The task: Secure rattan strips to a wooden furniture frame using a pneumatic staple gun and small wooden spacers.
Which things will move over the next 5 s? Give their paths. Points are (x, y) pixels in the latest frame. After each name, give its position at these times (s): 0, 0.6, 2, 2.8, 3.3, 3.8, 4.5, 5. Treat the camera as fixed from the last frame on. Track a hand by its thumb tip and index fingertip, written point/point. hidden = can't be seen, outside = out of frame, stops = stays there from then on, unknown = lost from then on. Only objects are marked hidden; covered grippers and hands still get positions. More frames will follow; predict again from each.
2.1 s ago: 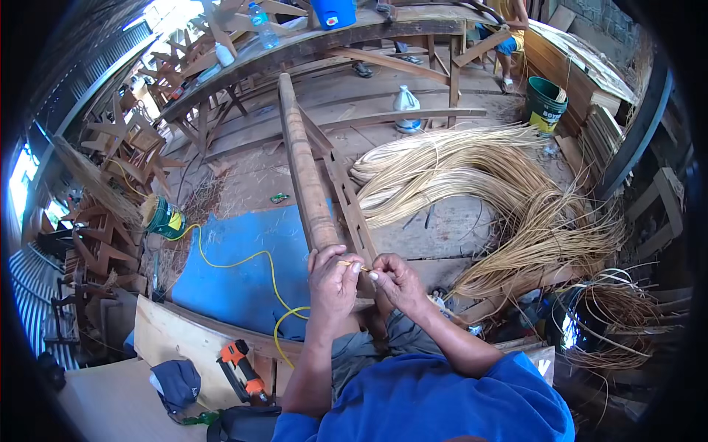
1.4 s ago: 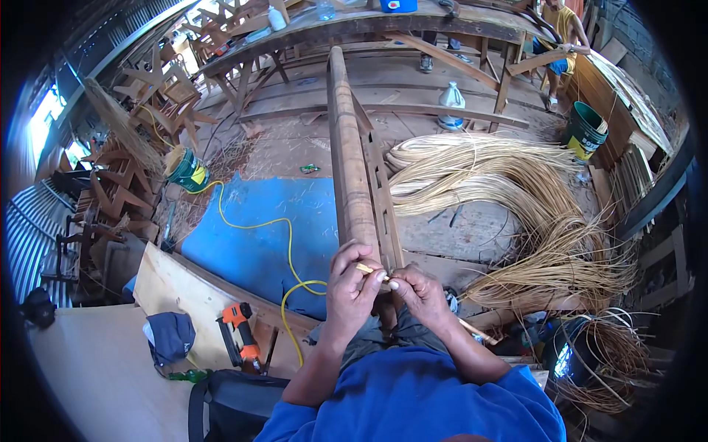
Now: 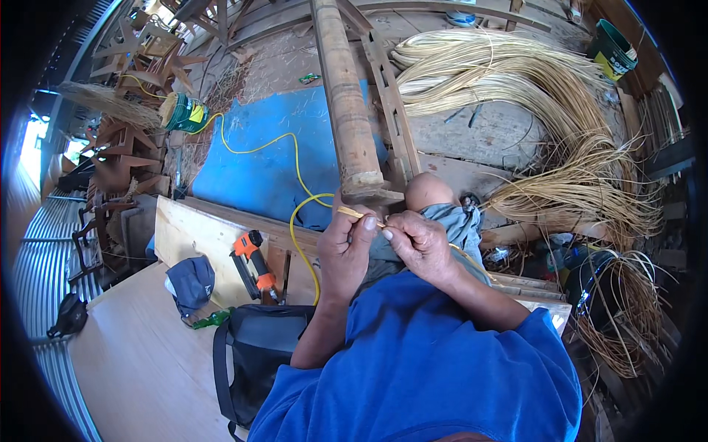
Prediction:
thin rattan strip: (371, 220) (376, 181) (364, 191) (365, 192) (346, 239) (324, 302) (312, 311) (315, 320)
orange pneumatic staple gun: (253, 263) (253, 263) (253, 263) (253, 263) (253, 263) (261, 261) (257, 252) (258, 242)
left hand: (370, 219)/(372, 218) (353, 184)/(352, 184) (344, 190)/(340, 200) (346, 193)/(336, 204) (368, 240)/(372, 227) (244, 272)/(240, 278) (249, 262)/(244, 270) (235, 265)/(237, 266)
right hand: (386, 234)/(390, 231) (402, 183)/(399, 182) (381, 184)/(385, 197) (382, 186)/(391, 195) (375, 249)/(380, 247) (377, 241)/(373, 231) (349, 246)/(347, 239) (265, 294)/(253, 269)

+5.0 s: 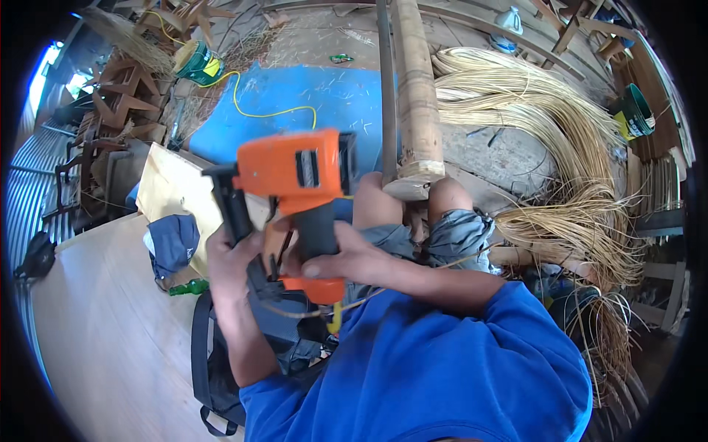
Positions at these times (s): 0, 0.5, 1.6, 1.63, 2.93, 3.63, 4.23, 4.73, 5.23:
thin rattan strip: (343, 308) (423, 187) (378, 194) (377, 195) (422, 166) (424, 164) stops
orange pneumatic staple gun: (293, 210) (576, 187) (561, 201) (560, 201) (551, 176) (545, 179) (541, 172) (525, 174) (517, 176)
left hand: (258, 233)/(256, 234) (403, 194)/(409, 191) (364, 208)/(359, 204) (366, 210)/(360, 206) (427, 178)/(434, 205) (427, 182)/(428, 208) (427, 172)/(442, 204) stops
right hand: (305, 273)/(283, 240) (576, 262)/(555, 250) (551, 238)/(549, 229) (550, 238)/(548, 226) (574, 195)/(538, 167) (560, 209)/(528, 173) (562, 204)/(525, 183) (546, 207)/(511, 188) (534, 208)/(499, 185)

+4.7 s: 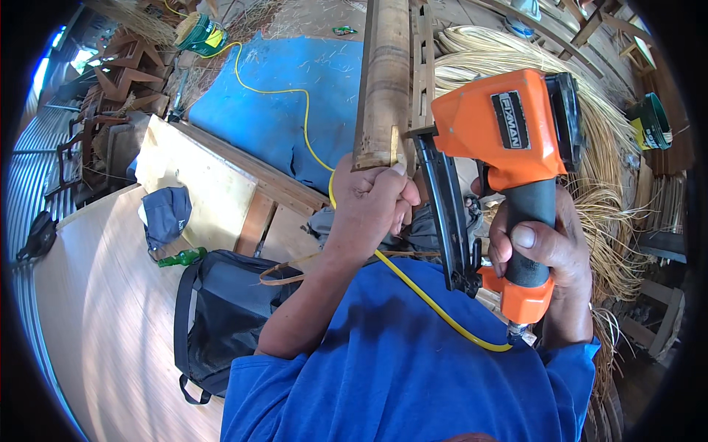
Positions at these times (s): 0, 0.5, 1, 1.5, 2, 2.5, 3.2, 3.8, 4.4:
orange pneumatic staple gun: (507, 182) (496, 184) (488, 192) (529, 202) (502, 200) (503, 192) (519, 190) (499, 179) (497, 176)
right hand: (520, 234)/(489, 196) (500, 235)/(476, 190) (483, 245)/(467, 218) (533, 259)/(506, 185) (501, 260)/(485, 246) (497, 247)/(480, 189) (522, 246)/(495, 190) (504, 236)/(484, 215) (494, 236)/(483, 225)

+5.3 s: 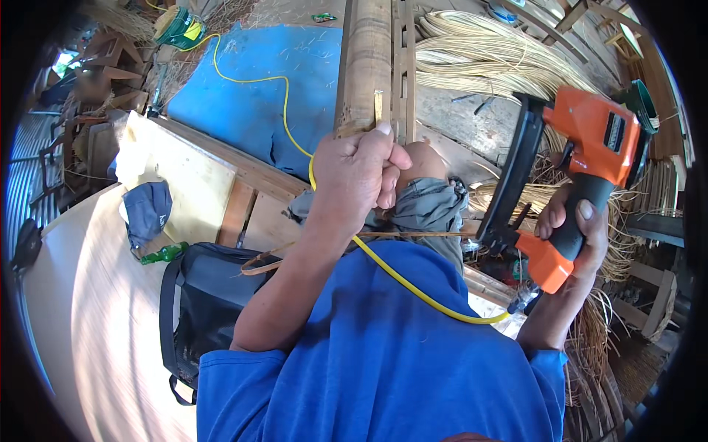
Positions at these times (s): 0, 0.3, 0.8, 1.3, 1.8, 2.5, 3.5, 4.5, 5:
thin rattan strip: (378, 110) (377, 122) (368, 134) (371, 208) (373, 146) (313, 167) (313, 158) (385, 144) (396, 154)
orange pneumatic staple gun: (564, 182) (548, 200) (521, 220) (497, 217) (496, 216) (503, 225) stops
metal cutting shears: hidden hidden hidden hidden hidden hidden (470, 345) (498, 281) (441, 200)
left hand: (385, 129)/(399, 166) (384, 147)/(384, 170) (379, 157)/(382, 168) (346, 180)/(343, 192) (378, 185)/(370, 180) (311, 235)/(315, 200) (314, 196)/(319, 188) (372, 152)/(376, 159) (377, 182)/(371, 185)
right hand: (588, 198)/(561, 171) (546, 201)/(538, 208) (509, 217)/(507, 221) (481, 221)/(488, 228) (469, 219)/(472, 226) (497, 237)/(496, 238) (451, 355)/(456, 348) (490, 303)/(486, 287) (428, 217)/(443, 200)

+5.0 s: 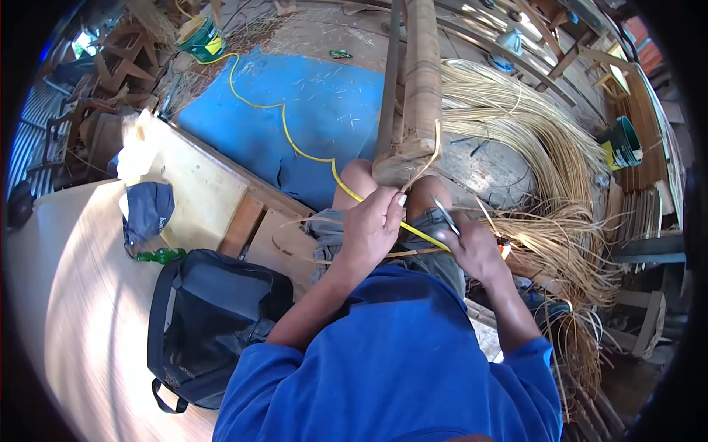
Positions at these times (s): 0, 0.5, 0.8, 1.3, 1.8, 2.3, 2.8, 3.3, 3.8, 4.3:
thin rattan strip: (418, 175) (287, 255) (291, 236) (330, 177) (479, 264) (436, 247) (463, 218) (442, 239) (425, 241) (406, 256)
metal cutting shears: (449, 220) (496, 275) (474, 364) (466, 369) hidden hidden hidden hidden hidden hidden
dark-handled knife: hidden hidden (457, 360) (430, 379) (490, 326) (546, 242) (456, 246) (436, 253) (427, 250) (434, 249)
left hand: (401, 197)/(394, 200) (114, 180)/(104, 176) (258, 77)/(248, 71) (351, 195)/(352, 200) (465, 268)/(472, 262) (428, 250)/(429, 246) (432, 228)/(425, 232) (406, 259)/(401, 260) (388, 265)/(382, 272) (347, 288)/(340, 296)
right hand: (440, 232)/(451, 220) (483, 275)/(491, 273) (464, 363)/(475, 366) (458, 370)/(457, 375) (492, 318)/(494, 313) (554, 233)/(540, 237) (455, 233)/(448, 219) (432, 255)/(434, 246) (423, 261)/(417, 243) (430, 256)/(426, 250)

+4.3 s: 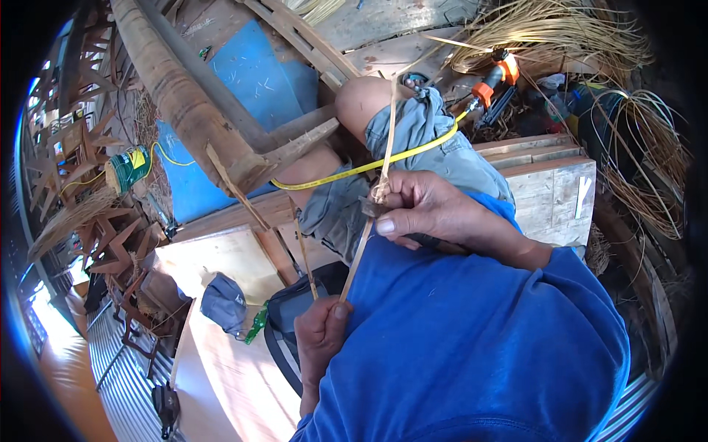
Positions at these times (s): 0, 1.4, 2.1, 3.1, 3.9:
thin rattan strip: (367, 230) (374, 220) (372, 200) (374, 211) (376, 189)
dark-handled knife: (382, 212) (378, 223) (384, 210) (380, 216) (390, 177)
left hand: (341, 301)/(345, 304) (361, 278)/(365, 279) (363, 236)/(369, 233) (354, 270)/(359, 271) (357, 254)/(351, 238)
right hand: (379, 230)/(374, 219) (370, 242)/(372, 226) (388, 227)/(380, 207) (378, 232)/(370, 220) (382, 190)/(384, 179)

